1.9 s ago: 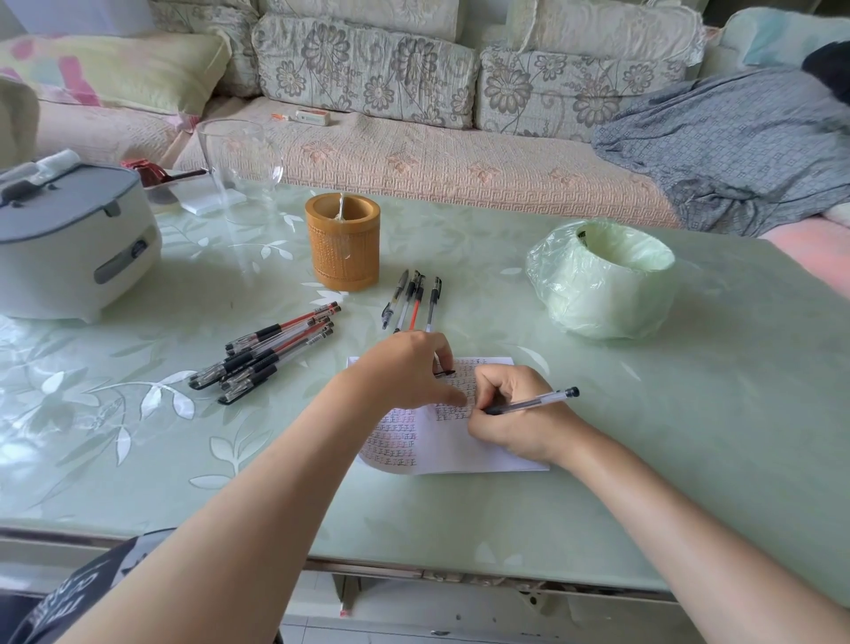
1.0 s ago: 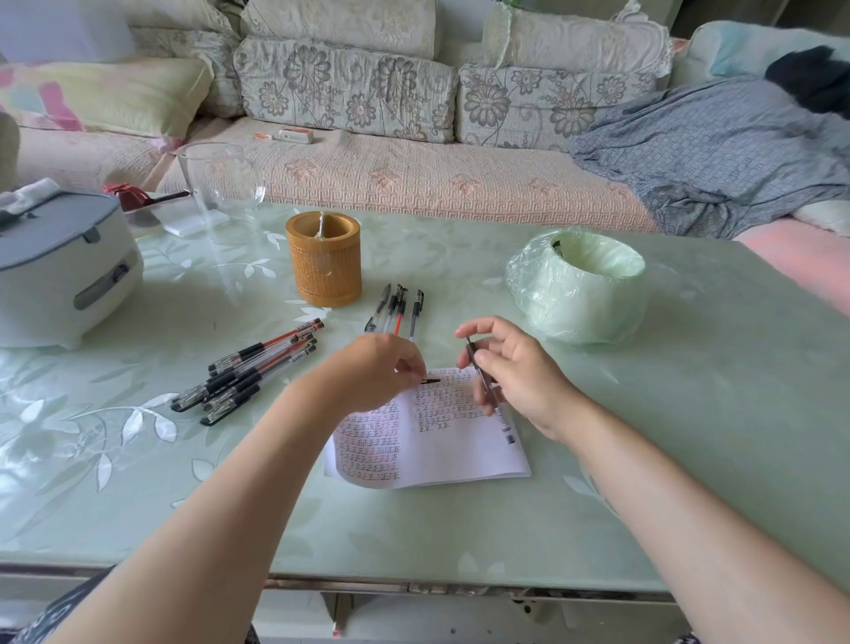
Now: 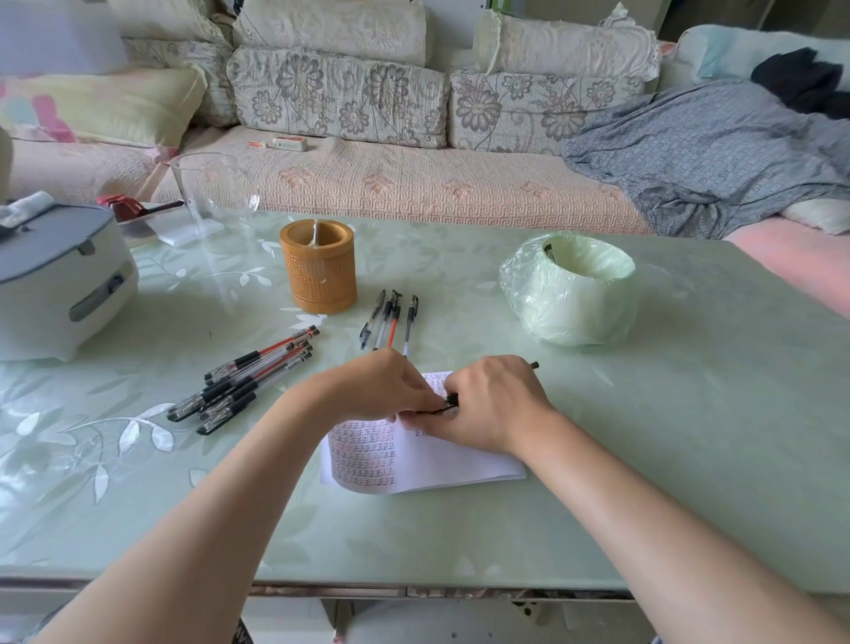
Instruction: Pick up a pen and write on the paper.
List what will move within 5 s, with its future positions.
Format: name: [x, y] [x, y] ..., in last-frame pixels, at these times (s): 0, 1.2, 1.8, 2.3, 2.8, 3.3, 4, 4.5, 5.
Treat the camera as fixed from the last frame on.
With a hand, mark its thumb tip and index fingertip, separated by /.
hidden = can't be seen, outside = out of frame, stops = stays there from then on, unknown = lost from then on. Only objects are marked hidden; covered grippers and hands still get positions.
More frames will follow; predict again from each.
clear gel pen with black grip: [471, 393] [472, 406] [434, 385] [435, 391] [405, 350] [423, 329] stops
clear gel pen with white refill: [250, 382] [250, 382] [250, 382] [250, 382] hidden hidden [341, 338] [368, 352] [427, 372]
left hand: [448, 401]/[433, 415] [440, 418]/[435, 426] [413, 386]/[417, 390] [418, 391]/[420, 392] [362, 350]/[359, 331] [289, 365]/[297, 359] [334, 339]/[344, 339] [350, 361]/[352, 350] [417, 382]/[417, 363]
right hand: [407, 413]/[475, 410] [408, 418]/[453, 426] [431, 388]/[424, 382] [434, 390]/[434, 398] [439, 370]/[426, 363] [441, 355]/[444, 349] [366, 344]/[358, 325] [433, 343]/[425, 349] [443, 374]/[429, 373]

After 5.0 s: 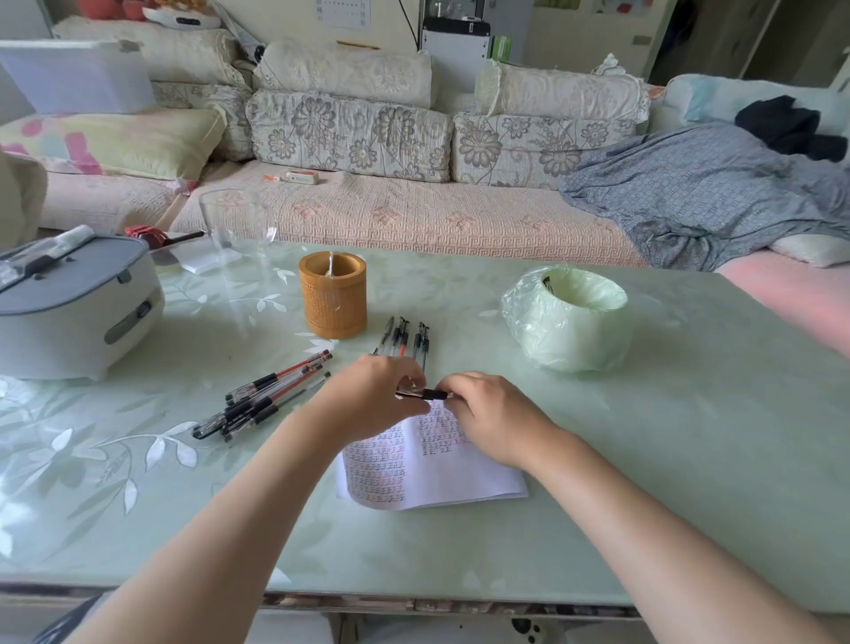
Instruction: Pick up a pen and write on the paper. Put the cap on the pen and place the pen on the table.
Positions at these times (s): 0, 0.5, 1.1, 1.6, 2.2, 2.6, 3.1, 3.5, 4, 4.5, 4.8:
clear gel pen with white refill: [436, 394] [475, 402] [489, 407] [480, 435] [504, 404] [511, 423] [508, 426] stops
left hand: [426, 404]/[425, 386] [445, 405]/[439, 397] [440, 404]/[436, 394] [422, 412]/[418, 414] [439, 422]/[422, 414] [456, 433]/[424, 412] [458, 432]/[423, 413] [457, 433]/[420, 419] stops
right hand: [449, 396]/[436, 396] [453, 401]/[449, 402] [448, 401]/[445, 390] [484, 416]/[448, 386] [469, 437]/[469, 428] [454, 437]/[477, 437] [457, 443]/[478, 442] [459, 442]/[478, 442] [463, 446]/[479, 443] stops

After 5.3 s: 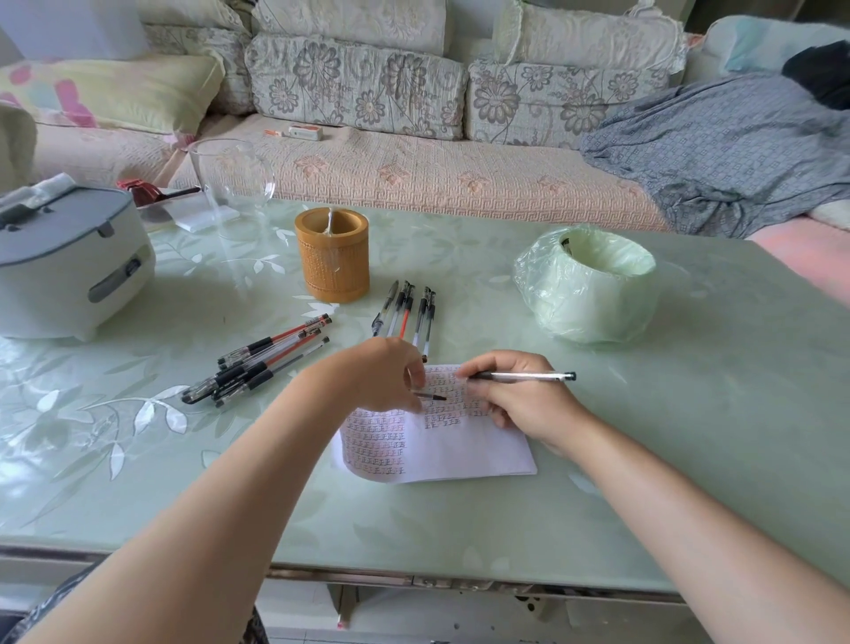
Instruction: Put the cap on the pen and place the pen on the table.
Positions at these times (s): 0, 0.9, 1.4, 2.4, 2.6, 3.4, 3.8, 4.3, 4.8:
clear gel pen with white refill: [518, 376] [461, 372] [480, 386] [486, 384] [455, 363] [449, 322] [431, 326] [443, 324] [443, 324]
clear gel pen with black refill: [271, 372] [271, 372] [271, 372] [271, 372] [271, 372] [271, 372] [278, 373] [388, 340] [413, 372]
left hand: [422, 408]/[419, 388] [409, 366]/[411, 366] [447, 403]/[446, 410] [465, 394]/[460, 403] [433, 358]/[429, 366] [304, 347]/[315, 336] [302, 350]/[319, 346] [381, 333]/[390, 315] [379, 373]/[384, 368]
right hand: [469, 385]/[460, 376] [462, 374]/[451, 367] [421, 420]/[484, 406] [432, 401]/[486, 399] [465, 378]/[452, 350] [465, 348]/[473, 344] [437, 330]/[441, 326] [405, 337]/[400, 341] [474, 369]/[467, 367]

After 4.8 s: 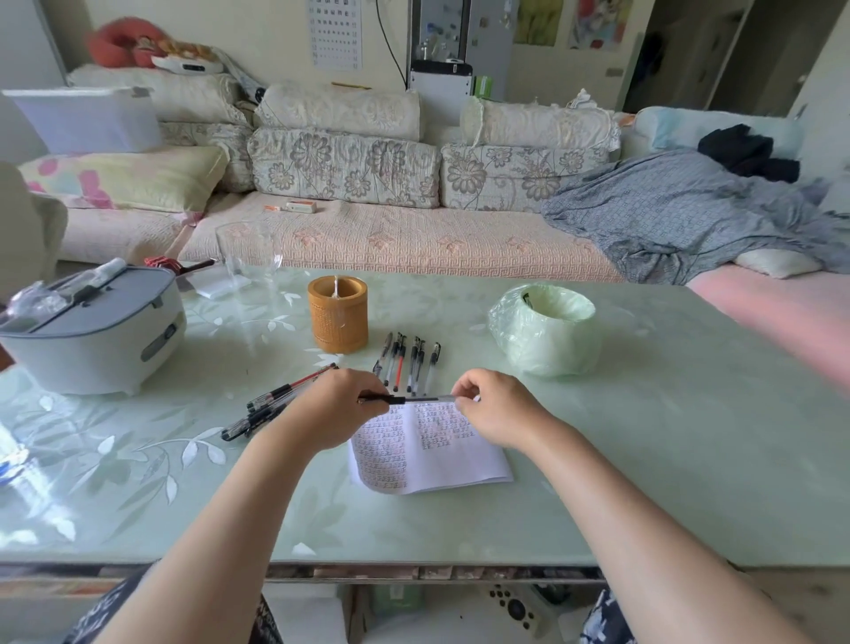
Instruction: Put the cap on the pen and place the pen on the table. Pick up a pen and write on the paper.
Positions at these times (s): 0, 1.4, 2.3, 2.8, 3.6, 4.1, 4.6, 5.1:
clear gel pen with black refill: [412, 400] [448, 410] [474, 434] [471, 390] [491, 421] [489, 429] stops
left hand: [384, 404]/[388, 401] [434, 415]/[433, 414] [428, 427]/[434, 411] [427, 442]/[431, 419] [448, 439]/[432, 416] stops
right hand: [458, 398]/[453, 397] [440, 414]/[441, 429] [485, 417]/[451, 399] [456, 405]/[444, 414] [456, 441]/[468, 436] [455, 444]/[467, 442] stops

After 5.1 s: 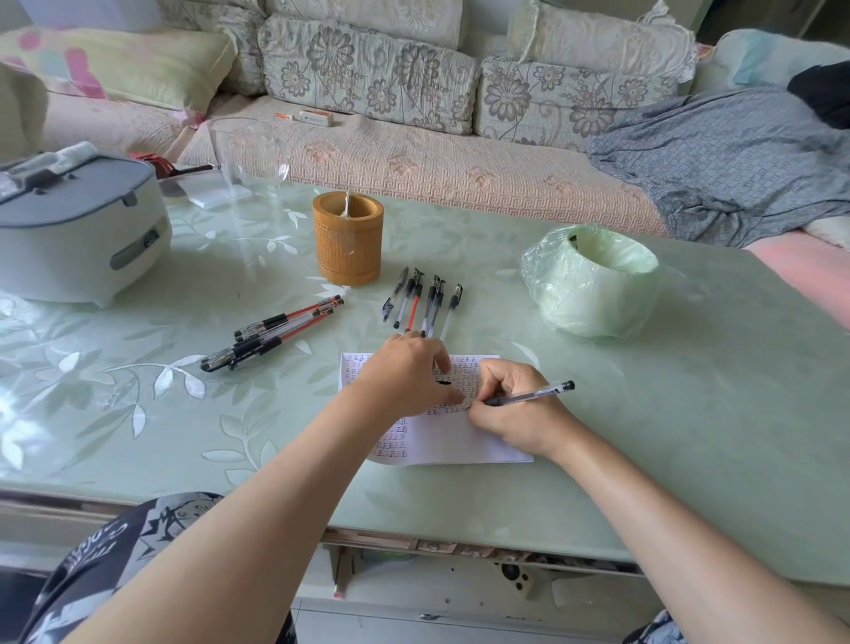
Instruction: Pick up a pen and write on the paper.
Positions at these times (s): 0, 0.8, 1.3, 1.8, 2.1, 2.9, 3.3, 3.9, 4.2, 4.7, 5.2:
clear gel pen with black refill: [525, 396] [527, 395] [528, 373] [488, 360] [483, 368] [516, 395] [480, 358] [468, 307] [467, 316] [450, 320] [473, 314]
clear gel pen with black cap: [263, 340] [263, 340] [263, 340] [263, 340] [263, 340] [263, 340] [263, 340] [263, 340] [266, 337] [300, 318] [419, 334]
left hand: [463, 397]/[445, 369] [464, 399]/[446, 370] [432, 392]/[434, 374] [428, 363]/[436, 363] [430, 362]/[437, 364] [481, 408]/[470, 419] [450, 356]/[447, 359] [312, 303]/[315, 291] [283, 324]/[295, 314] [328, 298]/[341, 296] [418, 344]/[421, 316]
right hand: [475, 408]/[492, 406] [476, 411]/[491, 407] [485, 370]/[468, 356] [481, 365]/[477, 330] [484, 374]/[465, 365] [450, 412]/[517, 411] [459, 384]/[459, 356] [474, 327]/[476, 324] [479, 330]/[476, 329] [456, 314]/[460, 330] [436, 333]/[436, 332]

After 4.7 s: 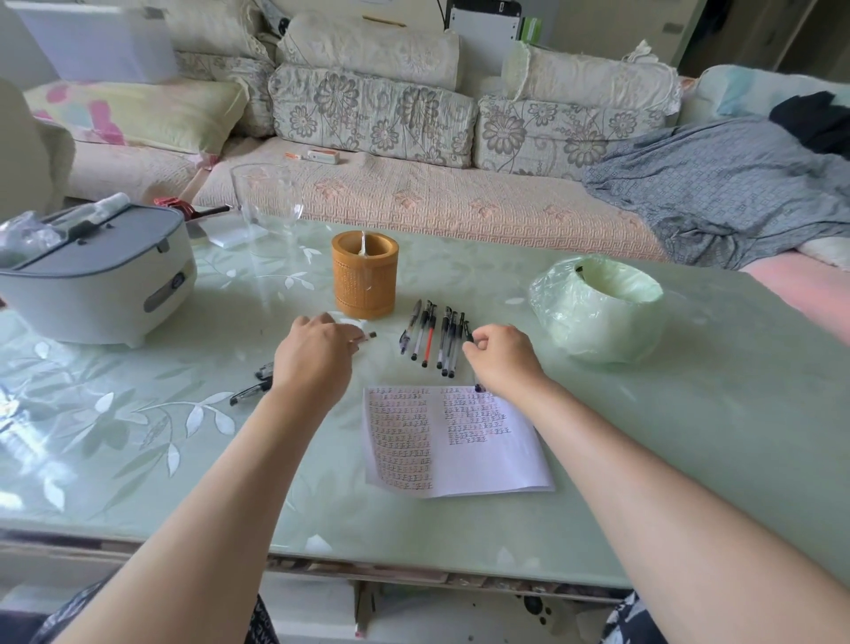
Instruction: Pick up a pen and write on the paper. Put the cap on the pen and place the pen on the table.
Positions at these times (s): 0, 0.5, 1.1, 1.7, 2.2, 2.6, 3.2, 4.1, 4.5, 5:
clear gel pen with black refill: [473, 355] [495, 353] stops
clear gel pen with black cap: [325, 355] [443, 368] [476, 402] [505, 406] [524, 399] [528, 387] [540, 392] [552, 424] stops
left hand: [351, 333]/[362, 331] [441, 377]/[442, 350] [448, 406]/[458, 400] [465, 398]/[474, 399] [471, 392]/[468, 391] [453, 401]/[455, 396] [479, 419]/[456, 399] [490, 420]/[460, 397] stops
right hand: [472, 345]/[477, 361] [457, 365]/[456, 364] [483, 406]/[475, 382] [480, 405]/[490, 416] [476, 391]/[477, 395] [520, 395]/[505, 395] [503, 415]/[490, 411] [502, 435]/[512, 434] stops

